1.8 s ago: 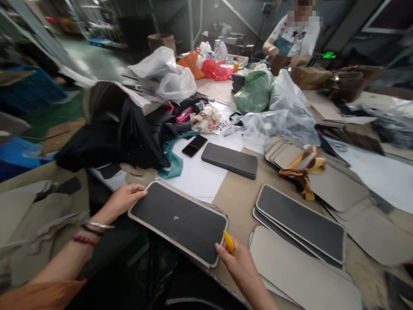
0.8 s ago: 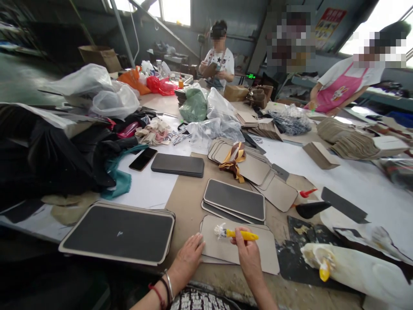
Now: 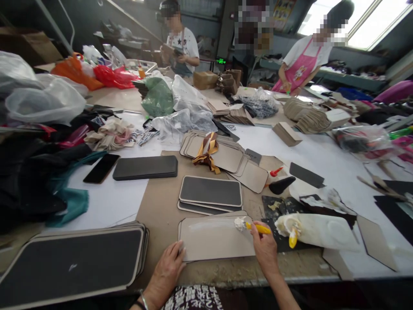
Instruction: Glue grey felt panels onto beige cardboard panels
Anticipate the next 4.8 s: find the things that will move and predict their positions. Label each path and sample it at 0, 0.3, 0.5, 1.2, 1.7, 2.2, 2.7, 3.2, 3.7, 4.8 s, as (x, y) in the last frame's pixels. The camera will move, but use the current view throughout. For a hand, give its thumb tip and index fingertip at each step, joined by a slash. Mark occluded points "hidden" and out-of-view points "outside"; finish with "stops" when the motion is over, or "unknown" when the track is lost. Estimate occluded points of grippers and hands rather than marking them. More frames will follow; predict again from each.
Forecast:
yellow-handled glue brush: (252, 226) (266, 235) (237, 239) (189, 239) (191, 255) (225, 252) (257, 252) (241, 240) (221, 236) (235, 238)
left hand: (181, 258)/(185, 252) (184, 259)/(187, 251) (184, 259)/(187, 250) (181, 258)/(184, 254) (182, 257)/(182, 257) (180, 259)/(181, 260) (181, 260)/(183, 256) stops
right hand: (254, 226)/(253, 225) (264, 234)/(261, 231) (235, 239)/(231, 235) (188, 246)/(182, 241) (196, 256)/(194, 254) (229, 253)/(227, 251) (255, 256)/(251, 251) (247, 240)/(243, 235) (222, 238)/(217, 234) (237, 240)/(235, 238)

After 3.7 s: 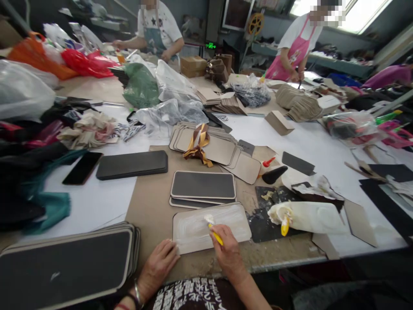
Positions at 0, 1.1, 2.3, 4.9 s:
yellow-handled glue brush: (214, 232) (229, 231) (224, 238) hidden
grey felt panel: (132, 163) (132, 163) (132, 163) (148, 163)
left hand: (176, 257)/(180, 250) (174, 257)/(178, 250) (175, 256)/(180, 250) (132, 160)/(137, 158)
right hand: (215, 233)/(210, 229) (231, 233)/(229, 231) (224, 240)/(220, 237) unknown

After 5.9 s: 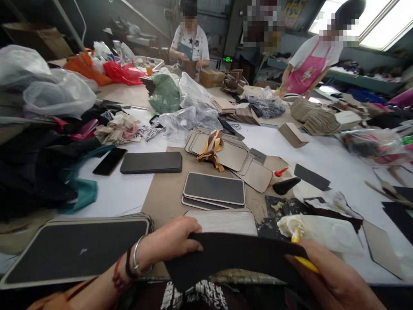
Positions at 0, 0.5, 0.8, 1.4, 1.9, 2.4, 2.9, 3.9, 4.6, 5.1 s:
yellow-handled glue brush: (306, 263) (263, 237) (257, 228) (258, 229) (257, 227) (257, 226) (259, 226) (253, 224) (255, 225) hidden
beige cardboard panel: (221, 224) (221, 224) (221, 224) (224, 223) (221, 227) (221, 230) (223, 228) (217, 224) (220, 226) (189, 232)
grey felt panel: (236, 257) (222, 238) (220, 228) (220, 229) (221, 231) (222, 232) (220, 230) (215, 228) (217, 229) (199, 226)
left hand: (203, 248)/(198, 248) (189, 226)/(184, 232) (192, 216)/(187, 222) (189, 216)/(187, 222) (184, 216)/(185, 222) (185, 228)/(183, 227) (186, 227)/(184, 229) (185, 224)/(181, 229) (184, 224)/(180, 230) (170, 227)/(171, 229)
right hand: (291, 264)/(294, 258) (257, 237)/(257, 242) (253, 229)/(254, 233) (253, 230)/(254, 233) (252, 229)/(254, 233) (251, 228)/(253, 231) (253, 230)/(257, 232) (248, 227)/(251, 235) (248, 226)/(252, 233) unknown

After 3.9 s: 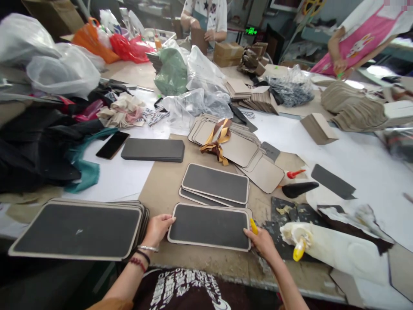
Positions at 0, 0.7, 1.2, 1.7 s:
beige cardboard panel: (210, 226) (213, 229) (167, 243) (33, 250)
grey felt panel: (210, 226) (212, 228) (195, 224) (80, 236)
left hand: (179, 217)/(176, 221) (179, 217)/(175, 222) (160, 221)/(161, 223) outside

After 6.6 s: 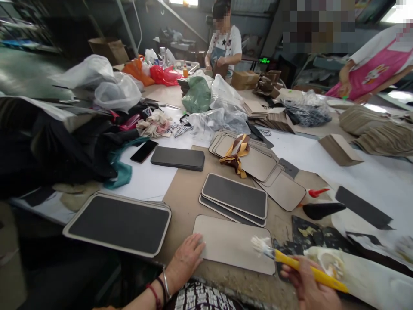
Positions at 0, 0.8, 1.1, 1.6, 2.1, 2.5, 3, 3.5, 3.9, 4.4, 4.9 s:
yellow-handled glue brush: (297, 264) (230, 234) (231, 233) (288, 254) (263, 272) (211, 263) (232, 265) (223, 231) (229, 236) (286, 253) (220, 252)
left hand: (196, 257)/(206, 247) (192, 251)/(198, 252) (193, 251)/(199, 254) (196, 254)/(199, 253) (195, 255)/(199, 253) (192, 253)/(197, 252) (185, 253)/(194, 254) (193, 252)/(193, 256) (193, 252)/(196, 255) (193, 252)/(197, 254) (193, 252)/(193, 257)
right hand: (301, 262)/(296, 261) (232, 230)/(231, 232) (234, 231)/(231, 232) (291, 251)/(288, 252) (259, 270)/(255, 266) (211, 262)/(206, 261) (230, 258)/(233, 260) (224, 227)/(225, 229) (230, 231)/(230, 233) (286, 248)/(286, 250) (219, 250)/(217, 251)

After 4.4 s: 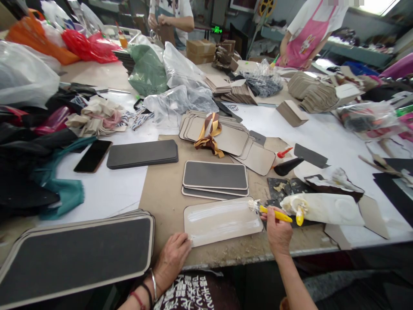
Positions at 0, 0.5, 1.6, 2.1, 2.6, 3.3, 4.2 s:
yellow-handled glue brush: (270, 212) (215, 236) (277, 228) (221, 227) (211, 231) (275, 222) (231, 230)
left hand: (188, 246)/(193, 245) (188, 246)/(190, 250) (189, 250)/(193, 249) (185, 235)/(182, 228) (185, 234)/(182, 229) (186, 233)/(181, 227) (187, 230)/(182, 225)
right hand: (270, 208)/(269, 209) (214, 234)/(212, 235) (278, 223)/(275, 224) (223, 223)/(220, 224) (212, 223)/(211, 226) (276, 218)/(272, 218) (229, 225)/(226, 227)

